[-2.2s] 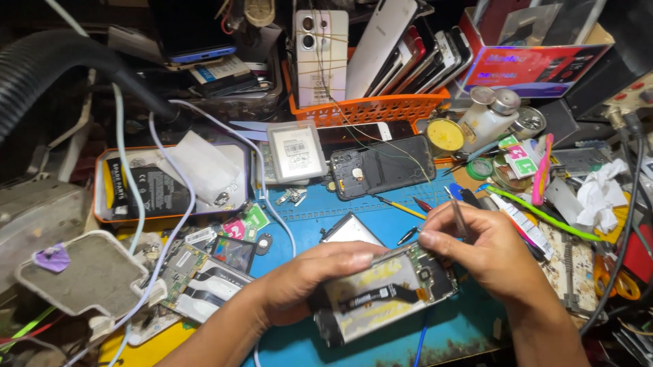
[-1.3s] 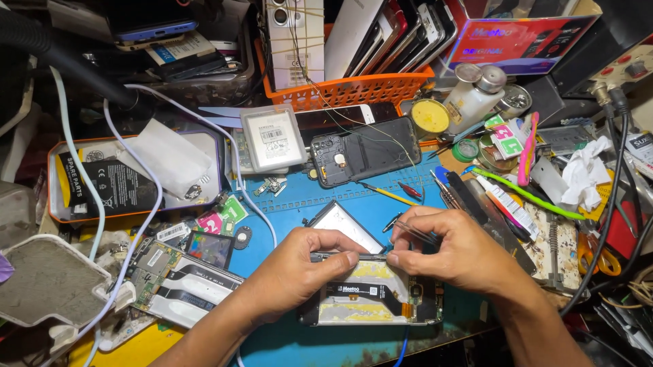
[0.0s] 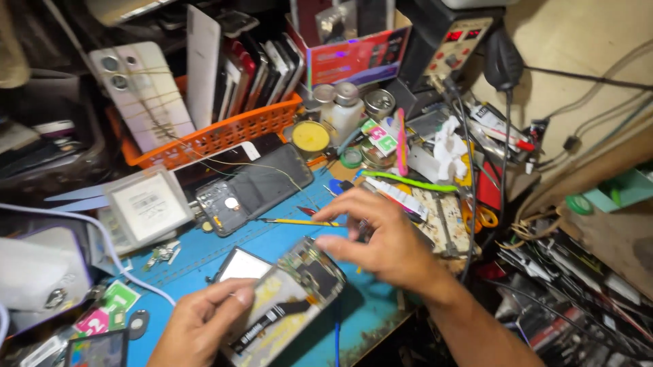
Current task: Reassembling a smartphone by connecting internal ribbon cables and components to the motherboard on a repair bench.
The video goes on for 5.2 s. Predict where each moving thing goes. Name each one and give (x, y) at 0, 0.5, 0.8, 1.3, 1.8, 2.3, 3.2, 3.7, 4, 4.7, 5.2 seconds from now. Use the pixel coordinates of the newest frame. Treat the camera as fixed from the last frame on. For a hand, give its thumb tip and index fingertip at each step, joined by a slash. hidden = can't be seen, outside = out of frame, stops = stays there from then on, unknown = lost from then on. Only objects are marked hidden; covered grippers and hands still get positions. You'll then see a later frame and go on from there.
opened smartphone with black ribbon cable and yellow glue: (286, 303) (259, 287) (257, 284) (250, 272) (254, 270) (253, 271) (260, 275) (249, 273) (253, 274) (265, 268) (278, 285)
flat metal pry tool: (354, 228) (445, 166) (488, 137) (456, 187) (417, 249) (380, 252) (384, 279) (344, 238) (362, 206) (395, 242) (345, 278)
crumpled white tissue: (449, 149) (449, 149) (455, 149) (355, 279) (383, 284) (358, 280) (356, 283) (349, 301) stops
copper-colored precision screwdriver: (350, 210) (350, 210) (350, 210) (350, 210) (350, 210) (350, 210) (350, 210) (350, 210) (341, 209) (332, 273) (332, 273)
left hand: (250, 295)/(270, 290) (219, 278)/(236, 264) (217, 277)/(228, 263) (210, 272)/(229, 254) (213, 272)/(234, 254) (214, 271)/(234, 253) (222, 274)/(244, 256) (209, 272)/(228, 252) (212, 273)/(233, 255) (226, 272)/(247, 256) (252, 289)/(270, 254)
right hand: (319, 244)/(315, 222) (445, 160)/(471, 124) (461, 150)/(476, 118) (360, 314)/(349, 280) (395, 281)/(398, 249) (359, 282)/(363, 262) (368, 285)/(348, 261) (325, 253)/(335, 241) (356, 217)/(368, 219) (373, 252)/(371, 239) (326, 279)/(318, 262)

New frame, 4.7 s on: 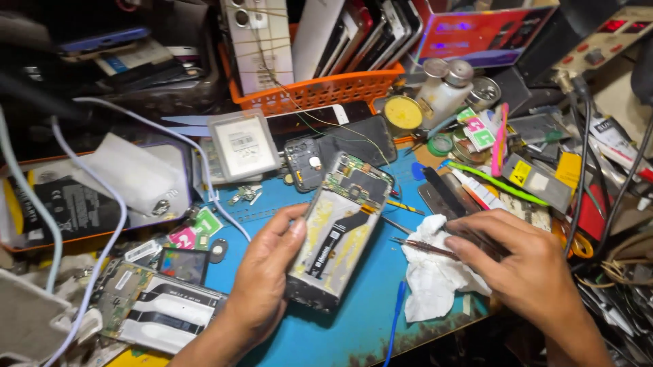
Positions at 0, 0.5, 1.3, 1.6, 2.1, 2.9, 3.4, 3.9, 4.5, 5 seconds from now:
opened smartphone with black ribbon cable and yellow glue: (339, 230) (349, 250) (348, 277) (346, 279) (344, 282) (342, 278) (342, 273) (340, 272) (336, 264) (333, 256)
flat metal pry tool: (480, 241) (428, 262) (409, 216) (404, 218) (392, 223) (395, 221) (376, 238) (367, 245) (377, 240) (373, 235)
left hand: (304, 223)/(322, 214) (327, 246)/(344, 218) (332, 255)/(368, 238) (330, 250)/(368, 231) (325, 246)/(364, 230) (317, 239)/(370, 234) (307, 232)/(370, 239) (306, 230)/(362, 236) (294, 223)/(355, 238) (291, 216)/(357, 228)
right hand: (452, 244)/(452, 230) (406, 256)/(400, 237) (419, 200)/(423, 198) (390, 218)/(415, 206) (377, 223)/(400, 211) (380, 220)/(401, 208) (361, 241)/(381, 228) (349, 251)/(372, 235) (359, 242)/(383, 231) (358, 234)/(381, 225)

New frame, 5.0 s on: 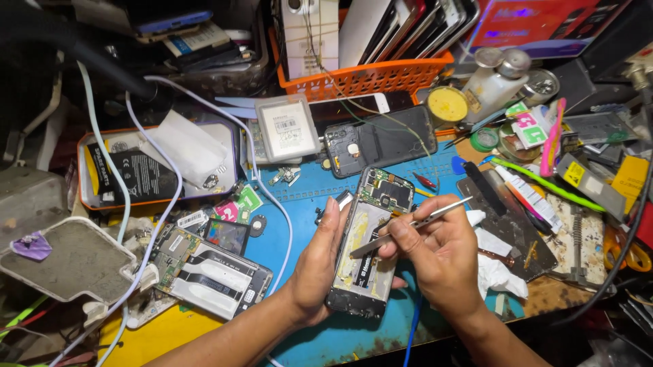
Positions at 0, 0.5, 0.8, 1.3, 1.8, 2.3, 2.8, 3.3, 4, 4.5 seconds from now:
opened smartphone with black ribbon cable and yellow glue: (370, 243) (386, 225) (378, 223) (382, 224) (374, 221) (378, 221) (390, 242) (420, 261) (400, 227) (377, 216)
flat metal pry tool: (411, 226) (431, 224) (418, 231) (418, 227) (411, 244) (423, 261) (544, 295) (493, 353) (569, 300) (444, 265)
left hand: (333, 200)/(396, 217) (348, 186)/(403, 195) (342, 186)/(393, 204) (344, 191)/(399, 201) (330, 196)/(382, 184) (340, 206)/(380, 187) (361, 218)/(408, 217) (415, 233)/(439, 251) (369, 195)/(433, 207) (339, 200)/(408, 198)
right hand: (396, 224)/(420, 216) (417, 220)/(442, 209) (400, 231)/(427, 221) (416, 221)/(431, 209) (390, 254)/(419, 234) (355, 279)/(387, 248) (488, 276)/(485, 267) (462, 327)/(472, 290) (552, 298)/(516, 292) (400, 266)/(409, 265)

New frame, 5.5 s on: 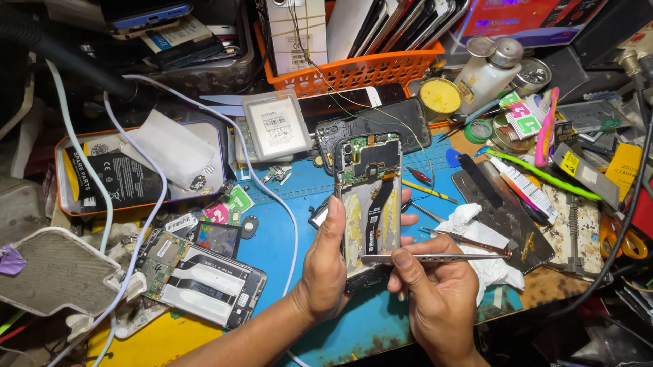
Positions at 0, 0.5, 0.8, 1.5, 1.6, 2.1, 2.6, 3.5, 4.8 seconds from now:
opened smartphone with black ribbon cable and yellow glue: (370, 212) (369, 214) (376, 215) (395, 241) (394, 242) (396, 242) (390, 239) (389, 237) (380, 230)
flat metal pry tool: (433, 258) (418, 265) (482, 258) (393, 283) (391, 288) (387, 286) (377, 276) (368, 280) (470, 245)
left hand: (330, 201)/(397, 192) (332, 201)/(392, 192) (343, 196)/(402, 193) (365, 197)/(425, 227) (366, 197)/(428, 227) (370, 201)/(422, 238) (365, 198)/(416, 233) (359, 197)/(419, 226) (349, 199)/(412, 205)
right hand: (400, 254)/(407, 255) (378, 266)/(379, 268) (454, 256)/(428, 263) (403, 297)/(386, 272) (403, 298)/(386, 276) (383, 290)/(394, 288) (372, 275)/(382, 271) (364, 281)/(375, 279) (458, 252)/(443, 237)

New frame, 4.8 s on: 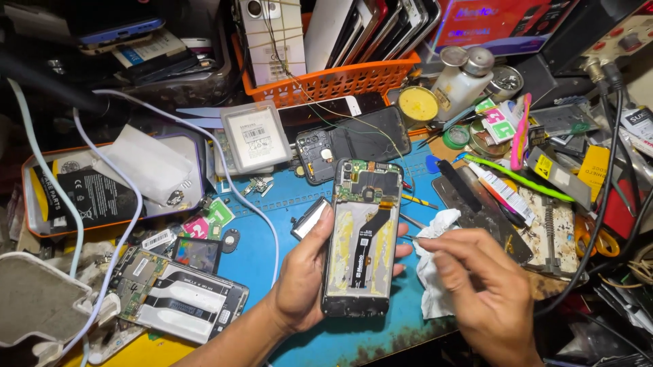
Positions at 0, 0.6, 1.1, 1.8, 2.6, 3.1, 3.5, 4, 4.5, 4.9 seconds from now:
opened smartphone with black ribbon cable and yellow glue: (362, 238) (377, 255) (375, 261) (374, 259) (377, 259) (372, 257) (368, 259) (368, 257) (366, 253) (363, 252)
flat metal pry tool: (449, 250) (499, 234) (434, 210) (419, 221) (428, 213) (418, 218) (408, 222) (407, 225) (422, 213) (411, 224)
left hand: (330, 208)/(392, 212) (380, 260)/(394, 234) (384, 259)/(391, 229) (383, 258)/(390, 233) (384, 260)/(393, 223) (370, 233)/(401, 223) (332, 214)/(398, 228) (331, 214)/(397, 235) (333, 212)/(398, 220) (328, 211)/(394, 226)
right hand: (438, 257)/(423, 242) (528, 218)/(512, 217) (415, 208)/(425, 205) (400, 224)/(408, 219) (408, 211)/(417, 210) (400, 218)/(404, 219) (388, 221)/(397, 224) (386, 226)/(395, 228) (406, 211)/(414, 209) (394, 224)/(400, 225)

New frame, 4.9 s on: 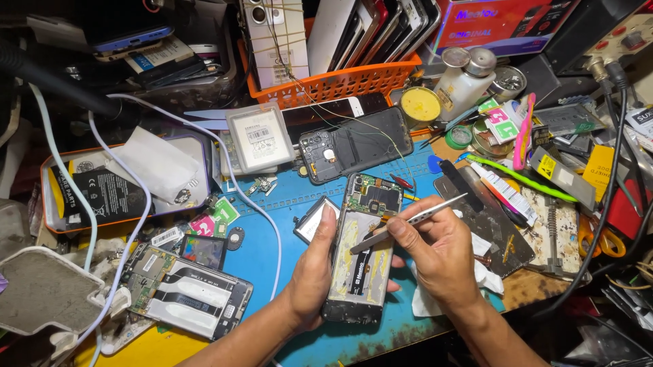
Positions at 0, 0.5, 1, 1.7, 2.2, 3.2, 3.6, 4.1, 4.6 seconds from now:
flat metal pry tool: (409, 222) (407, 219) (422, 210) (425, 208) (410, 217) (404, 226) (414, 221) (415, 221) (407, 229)
right hand: (392, 222)/(399, 224) (389, 220)/(396, 220) (406, 206)/(418, 206) (411, 203)/(419, 204) (395, 217)/(401, 218) (384, 228)/(393, 229) (396, 222)/(403, 222) (396, 220)/(402, 224) (388, 231)/(397, 230)

